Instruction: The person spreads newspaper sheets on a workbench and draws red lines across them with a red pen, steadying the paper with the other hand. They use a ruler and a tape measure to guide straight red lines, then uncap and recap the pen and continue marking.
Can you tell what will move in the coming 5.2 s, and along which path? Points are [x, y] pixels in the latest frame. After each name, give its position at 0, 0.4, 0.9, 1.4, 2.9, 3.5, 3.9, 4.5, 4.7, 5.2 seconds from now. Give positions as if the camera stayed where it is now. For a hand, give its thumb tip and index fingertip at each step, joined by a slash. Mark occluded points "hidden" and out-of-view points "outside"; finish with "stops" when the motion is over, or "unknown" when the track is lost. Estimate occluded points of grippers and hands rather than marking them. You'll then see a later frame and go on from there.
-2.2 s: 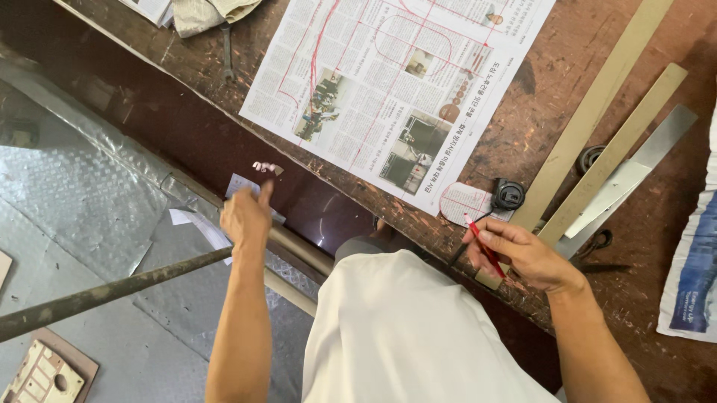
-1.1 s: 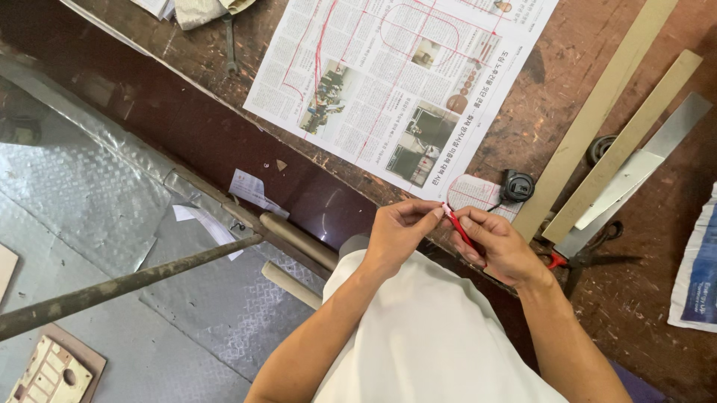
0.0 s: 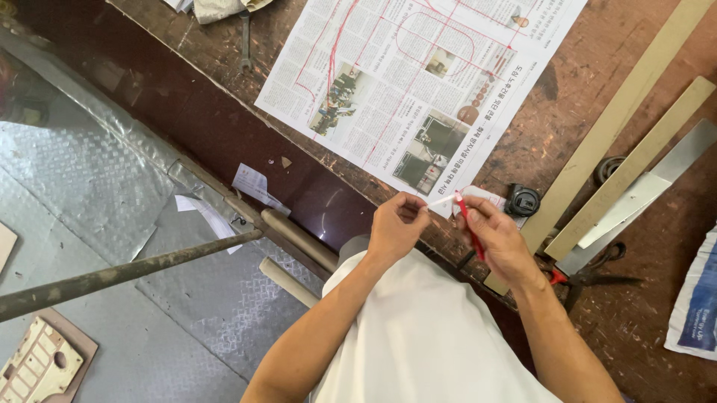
red peel-off marking pencil: [472, 228] [475, 228] [472, 223] [466, 207] [464, 10] outside [441, 1] [439, 7] [438, 9] [399, 41]
thin white paper strip: [441, 201] [438, 201] [431, 202] [419, 181] hidden hidden hidden hidden hidden hidden
left hand: [426, 210]/[424, 209] [416, 211]/[413, 209] [402, 213]/[400, 212] [385, 196]/[383, 195] [379, 20]/[384, 2] [373, 11]/outside [373, 13]/outside stops
right hand: [471, 213]/[458, 209] [466, 210]/[461, 204] [472, 200]/[459, 202] [460, 190]/[455, 178] [462, 0]/outside outside outside [434, 1]/outside [432, 7]/outside [395, 38]/[392, 29]

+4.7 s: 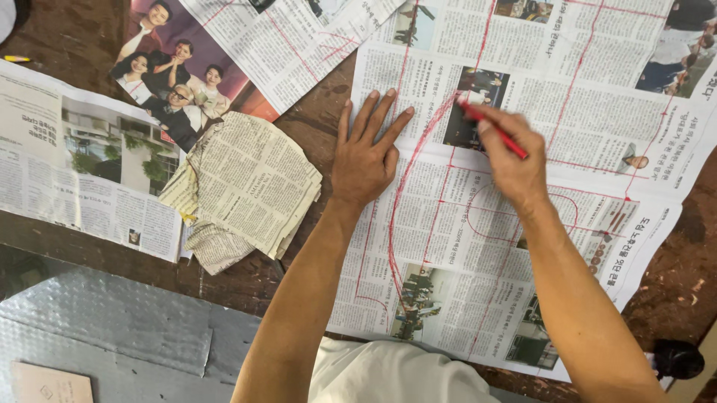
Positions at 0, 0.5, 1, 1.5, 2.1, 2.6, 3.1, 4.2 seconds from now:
red peel-off marking pencil: [493, 129] [453, 180] [454, 195] [435, 235] [436, 290] [437, 295] [430, 237] [511, 336]
left hand: [387, 144]/[412, 110] [392, 143]/[413, 108] [396, 139]/[416, 104] [395, 133]/[415, 102] [399, 131]/[406, 107] [399, 129]/[404, 110] [387, 134]/[407, 102] [441, 263]/[455, 234]
right hand: [483, 127]/[476, 108] [446, 178]/[435, 162] [440, 201]/[428, 186] [426, 243]/[412, 231] [429, 297]/[410, 290] [430, 309]/[412, 303] [421, 239]/[407, 222] [494, 314]/[493, 308]

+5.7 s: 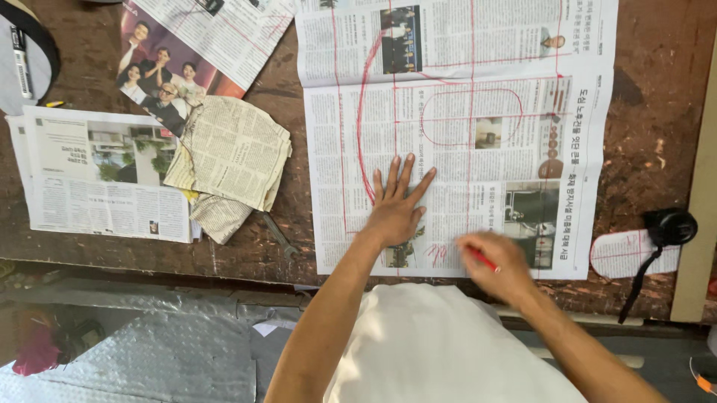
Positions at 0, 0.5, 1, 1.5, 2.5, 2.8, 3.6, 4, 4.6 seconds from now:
red peel-off marking pencil: [481, 256] [489, 58] [475, 58] [482, 53] [634, 223] [623, 187] [711, 162] outside [647, 148]
large newspaper sheet with red lines: [450, 101] [450, 101] [450, 101] [450, 101] [450, 101] [450, 101] [516, 90] [525, 96] [450, 121]
left hand: [423, 210]/[432, 170] [427, 223]/[434, 184] [430, 226]/[437, 186] [428, 223]/[435, 185] [426, 224]/[422, 180] [348, 198]/[331, 177] [371, 212]/[345, 199] [360, 238]/[343, 230] [313, 238]/[276, 233]
right hand: [464, 250]/[460, 242] [475, 54]/[475, 38] [465, 54]/[460, 41] [467, 52]/[463, 43] [609, 211]/[623, 191] [591, 171]/[617, 157] [661, 155]/[679, 135] [671, 149]/[690, 133] [616, 149]/[625, 125]

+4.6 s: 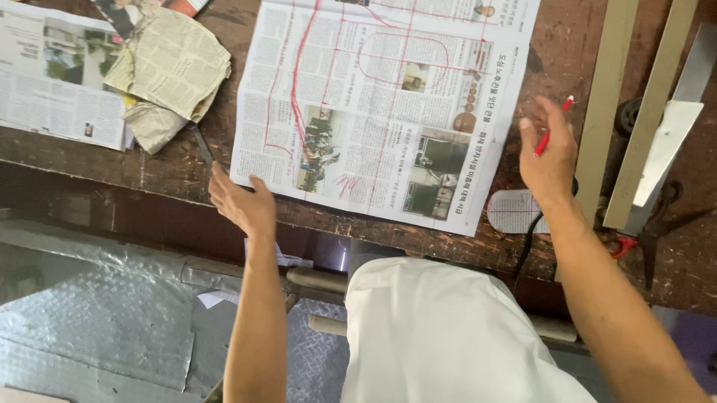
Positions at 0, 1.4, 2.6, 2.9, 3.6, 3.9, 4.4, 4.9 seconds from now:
red peel-off marking pencil: [553, 125] [479, 259] [496, 224] [461, 213] [422, 188] [398, 180] [410, 190] [420, 200]
large newspaper sheet with red lines: [387, 78] [378, 110] stops
left hand: [251, 180]/[214, 167] [432, 232]/[424, 193] [289, 270]/[268, 248] [434, 225]/[430, 209] [420, 209]/[408, 191] [408, 177]/[405, 169] [412, 190]/[408, 179] [429, 192]/[427, 178]
right hand: [528, 124]/[537, 103] [464, 247]/[461, 236] [513, 204]/[493, 231] [470, 200]/[441, 210] [481, 201]/[480, 193] [417, 184]/[410, 169] [419, 187]/[420, 178] [439, 189]/[436, 186]

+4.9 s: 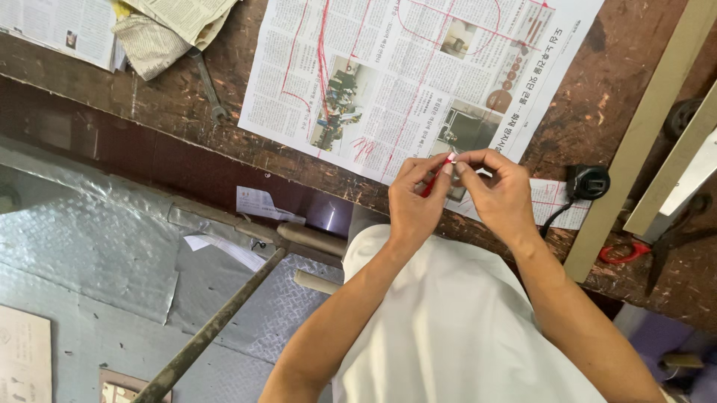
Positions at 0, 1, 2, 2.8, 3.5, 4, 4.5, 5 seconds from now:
red peel-off marking pencil: [438, 176] [418, 185] [452, 177] [446, 202] [441, 215] [456, 197] [474, 202] [467, 208]
red-handled scissors: [654, 246] [654, 246] hidden [618, 272] [500, 217] [596, 241] [696, 267] [696, 267]
left hand: [449, 169]/[450, 153] [425, 188]/[424, 172] [455, 179]/[458, 169] [450, 183]/[462, 170] [448, 198]/[458, 186] [456, 196]/[466, 185] [470, 205]/[478, 192] [466, 208]/[475, 193]
right hand: [460, 167]/[457, 164] [576, 149]/[576, 141] [620, 230]/[637, 232] [649, 245]/[642, 234] [480, 214]/[478, 221] [693, 239]/[691, 243] [486, 202]/[480, 193] [480, 209]/[477, 204]

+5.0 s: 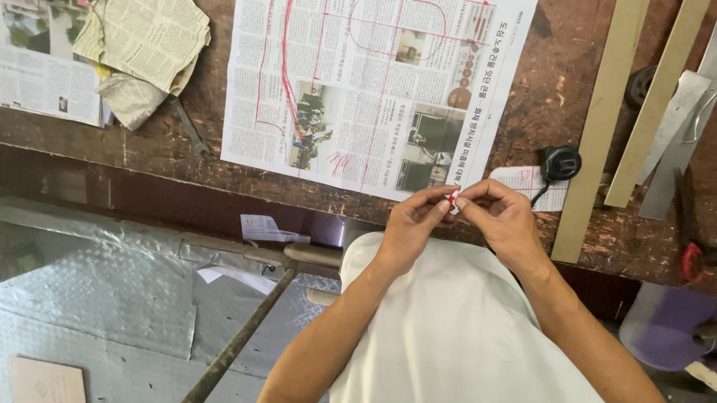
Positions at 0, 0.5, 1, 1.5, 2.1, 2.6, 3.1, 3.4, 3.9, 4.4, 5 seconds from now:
red peel-off marking pencil: [449, 204] [434, 231] [442, 192] [513, 190] [526, 161] [499, 181] [490, 186] [492, 184] [504, 193] [501, 187] [494, 184]
thin white paper strip: hidden hidden hidden hidden hidden hidden hidden hidden [473, 172] [460, 170] [443, 171]
left hand: [447, 205]/[455, 188] [441, 207]/[455, 191] [429, 185]/[431, 174] [491, 172]/[496, 169] [506, 156]/[505, 153] [481, 170]/[486, 165] [475, 180]/[476, 179] [476, 181]/[475, 180] [458, 186]/[457, 182] [432, 187]/[430, 185] [401, 195]/[400, 194]
right hand: [462, 203]/[459, 199] [451, 218]/[451, 216] [451, 203]/[443, 196] [514, 189]/[513, 183] [525, 161]/[523, 156] [499, 185]/[494, 169] [495, 199]/[489, 183] [498, 190]/[491, 178] [499, 180]/[493, 176] [506, 169]/[494, 170] [493, 170]/[487, 162]

